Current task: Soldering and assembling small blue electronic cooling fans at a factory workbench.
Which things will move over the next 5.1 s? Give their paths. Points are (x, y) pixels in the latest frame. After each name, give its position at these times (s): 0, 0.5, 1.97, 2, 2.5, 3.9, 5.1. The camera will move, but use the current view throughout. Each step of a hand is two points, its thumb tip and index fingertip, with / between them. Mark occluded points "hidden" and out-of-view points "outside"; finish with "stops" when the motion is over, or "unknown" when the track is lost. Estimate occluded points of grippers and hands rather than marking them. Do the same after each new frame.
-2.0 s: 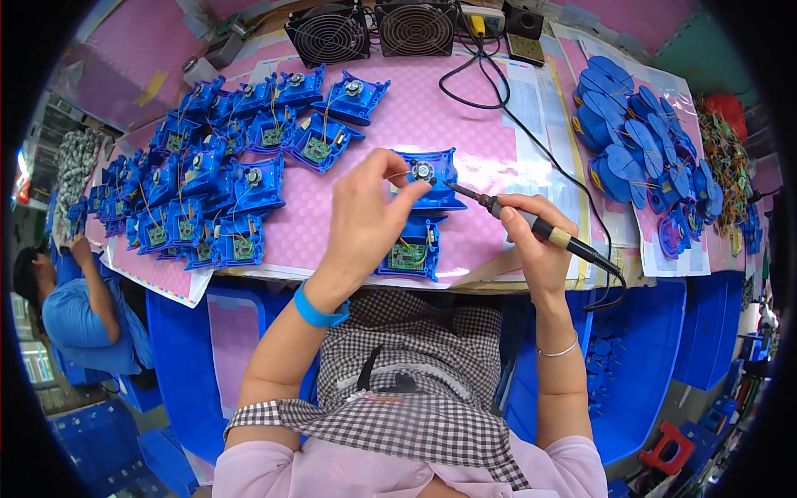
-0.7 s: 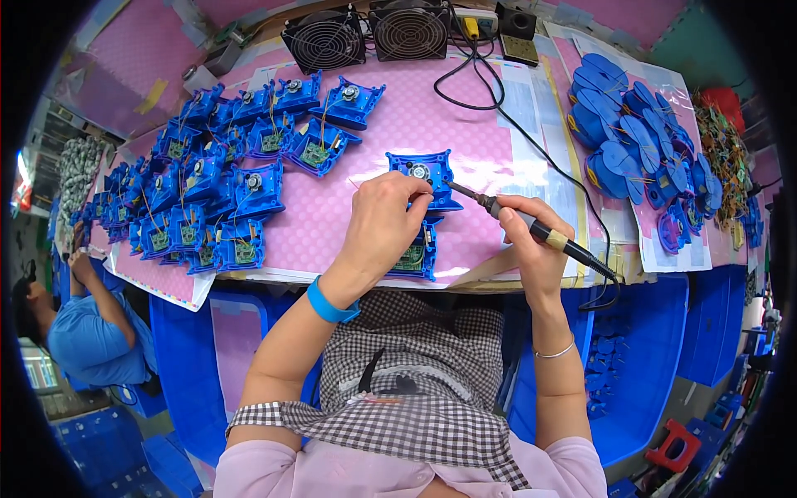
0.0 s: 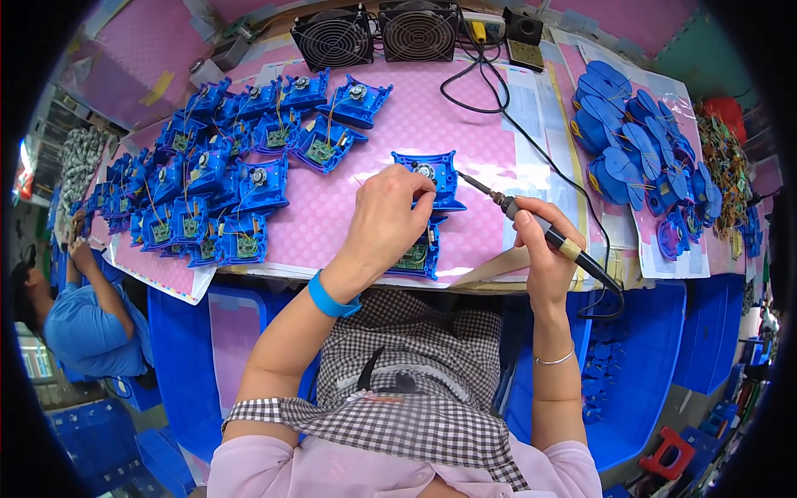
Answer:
soldering iron: (542, 228) (536, 229) (541, 228) (531, 225) (348, 184) (603, 221) (509, 206)
blue shell with round speaker: (427, 179) (427, 179) (427, 179) (427, 179) (325, 102) (274, 93) (274, 93)
blue shell with circuit board: (413, 251) (413, 251) (413, 251) (413, 251) (312, 169) (265, 141) (265, 141)
blue shell with round speaker: hidden hidden hidden hidden hidden (614, 186) (404, 159)
blue shell with circuit board: hidden hidden hidden hidden hidden (621, 199) (470, 187)
left hand: (425, 192)/(424, 187) (381, 200)/(373, 201) (411, 187)/(410, 180) (399, 184)/(399, 179) (319, 256)/(331, 266) (373, 188)/(388, 198) (391, 166)/(377, 171)
right hand: (521, 215)/(519, 201) (518, 218)/(515, 204) (517, 224)/(517, 215) (495, 237)/(506, 219) (324, 204)/(336, 156) (588, 192)/(604, 211) (463, 217)/(500, 206)

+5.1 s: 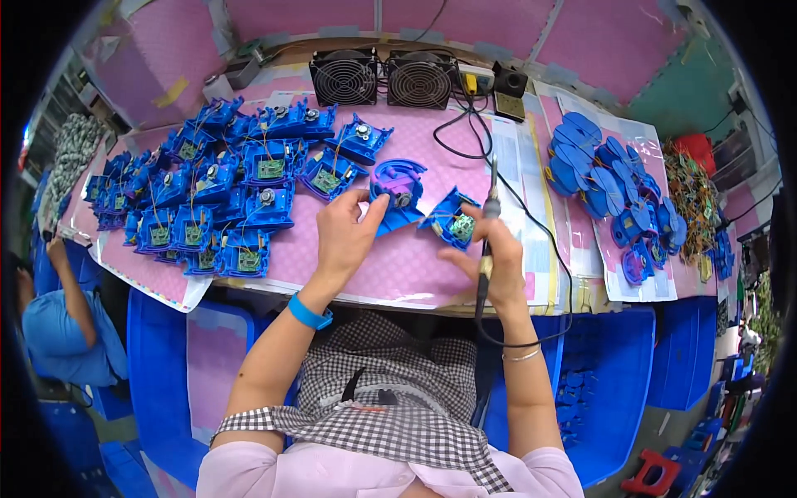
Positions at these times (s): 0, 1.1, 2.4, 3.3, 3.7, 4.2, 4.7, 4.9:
soldering iron: (488, 237) (468, 230) hidden (500, 266) (502, 268) stops
blue shell with round speaker: (397, 193) (420, 196) (425, 215) stops
blue shell with circuit board: (455, 220) (390, 270) (397, 275) stops
left hand: (386, 199)/(372, 202) (374, 261)/(356, 272) (396, 222)/(398, 215) (420, 227)/(419, 218) (419, 218)/(417, 208) (418, 219)/(412, 214) (420, 232)/(420, 226) unknown
right hand: (448, 246)/(480, 237) (448, 222)/(456, 221) unknown

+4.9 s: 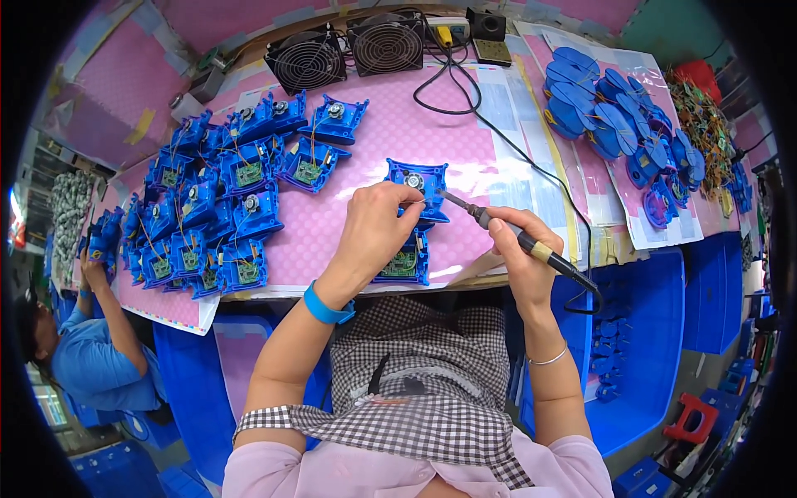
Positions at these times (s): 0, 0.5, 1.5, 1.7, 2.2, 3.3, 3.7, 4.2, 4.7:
soldering iron: (517, 235) (518, 237) (514, 237) (499, 238) (493, 235) (497, 236) (503, 236) (504, 236) (583, 224)
right hand: (492, 225)/(491, 214) (494, 225)/(493, 213) (491, 228)/(492, 210) (470, 229)/(472, 217) (465, 223)/(467, 210) (469, 226)/(471, 213) (473, 224)/(476, 210) (474, 225)/(476, 211) (572, 207)/(574, 191)

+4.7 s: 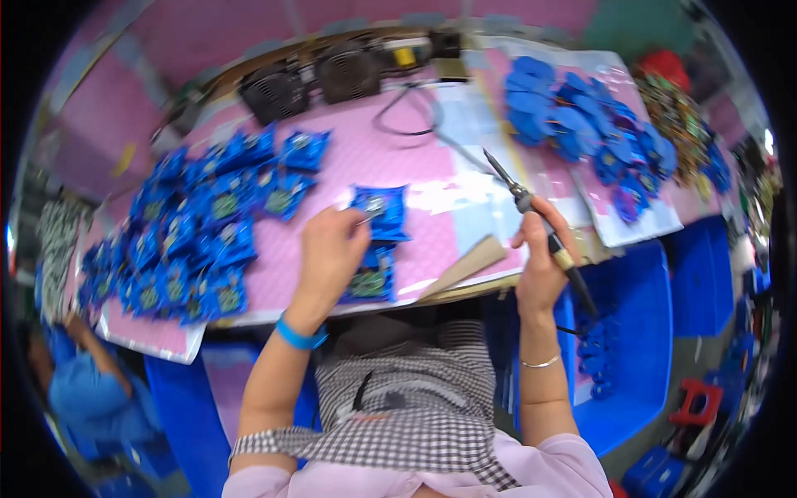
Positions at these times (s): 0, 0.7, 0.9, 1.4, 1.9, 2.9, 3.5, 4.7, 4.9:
soldering iron: (544, 230) (543, 230) (542, 229) (541, 229) (489, 209) (600, 248) (424, 221) (469, 256) (470, 256)
blue shell with round speaker: (380, 212) (369, 212) (237, 213) (113, 255) stops
blue shell with circuit board: (370, 276) (360, 248) (245, 251) hidden hidden (123, 300) stops
blue shell with round speaker: (630, 202) (629, 192) (643, 203) (482, 193) (410, 230) (375, 179) (377, 185) (386, 214) (386, 214)
blue shell with circuit board: hidden hidden hidden hidden (669, 193) (556, 194) (344, 275) (381, 280) (381, 280)
left hand: (360, 224)/(360, 218) (370, 267)/(362, 248) (250, 276)/(242, 258) (119, 267)/(121, 267) (314, 270)/(320, 262) (372, 199)/(373, 223) (339, 281)/(320, 292) (359, 226)/(364, 216) (363, 224)/(367, 214)
right hand: (531, 215)/(533, 198) (621, 197)/(636, 197) (660, 214)/(666, 215) (506, 209)/(519, 202) (481, 194)/(481, 190) (576, 211)/(588, 218) (406, 216)/(409, 210) (448, 247)/(443, 235) (449, 247)/(444, 234)

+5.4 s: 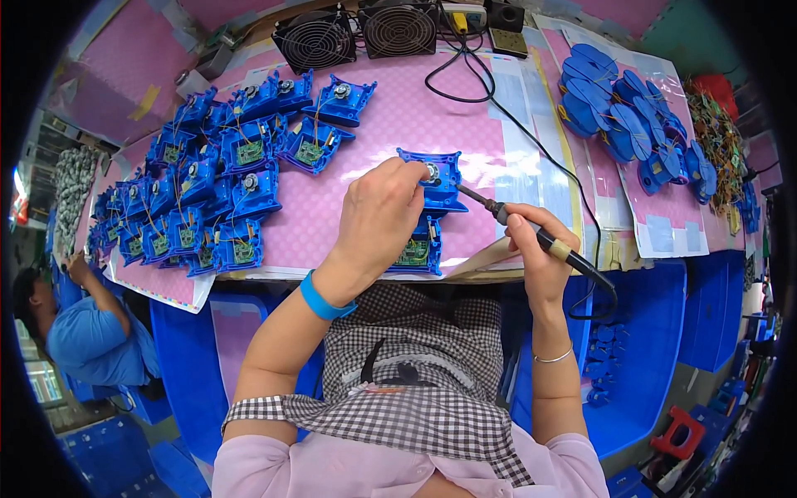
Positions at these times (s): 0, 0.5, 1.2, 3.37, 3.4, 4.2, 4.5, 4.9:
soldering iron: (533, 233) (527, 230) (527, 231) (526, 236) (526, 236) (548, 239) (551, 237) (541, 237)
left hand: (416, 188)/(421, 176) (429, 187)/(437, 175) (419, 239)/(411, 228) (430, 200)/(432, 193) (430, 200)/(431, 193) (428, 197)/(430, 193) (413, 186)/(411, 178) (373, 184)/(367, 185)
right hand: (512, 217)/(509, 205) (502, 217)/(500, 204) (502, 216)/(500, 203) (502, 220)/(500, 207) (502, 220)/(500, 207) (526, 222)/(525, 209) (531, 223)/(532, 206) (520, 224)/(520, 207)

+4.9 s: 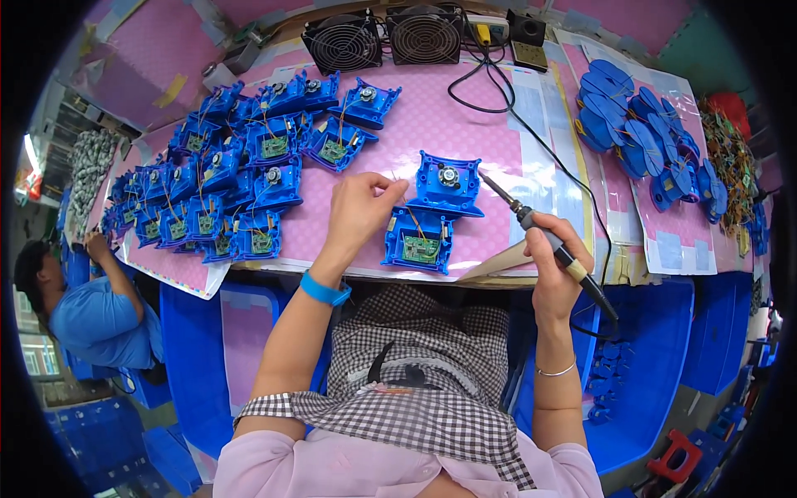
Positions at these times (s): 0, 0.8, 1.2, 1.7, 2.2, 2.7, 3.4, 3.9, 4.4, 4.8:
soldering iron: (553, 247) (528, 241) (522, 244) (558, 250) (639, 250) (679, 236) (631, 244) (553, 206) (578, 202) (561, 207)
blue shell with round speaker: (447, 183) (447, 183) (447, 183) (447, 183) (456, 183) (374, 179) stops
blue shell with circuit board: (418, 243) (418, 243) (418, 243) (418, 243) (434, 243) (380, 230) (320, 217) stops
blue shell with round speaker: hidden hidden hidden hidden hidden (668, 195) (607, 165) (479, 174) (524, 175) (525, 170)
blue shell with circuit board: hidden hidden hidden hidden hidden (682, 182) (607, 202) (479, 216) (452, 196) (449, 230)
left hand: (395, 186)/(388, 187) (434, 194)/(431, 185) (439, 192)/(436, 188) (438, 193)/(437, 189) (441, 190)/(433, 179) (368, 213)/(359, 198) (435, 205)/(439, 213) (473, 204)/(467, 186) (430, 211)/(420, 206) (429, 230)/(431, 217)
right hand: (533, 232)/(535, 216) (505, 225)/(504, 212) (499, 231)/(500, 217) (538, 237)/(538, 221) (639, 238)/(644, 218) (673, 201)/(692, 211) (591, 216)/(624, 234) (499, 233)/(543, 206) (540, 202)/(567, 196) (547, 198)/(554, 192)

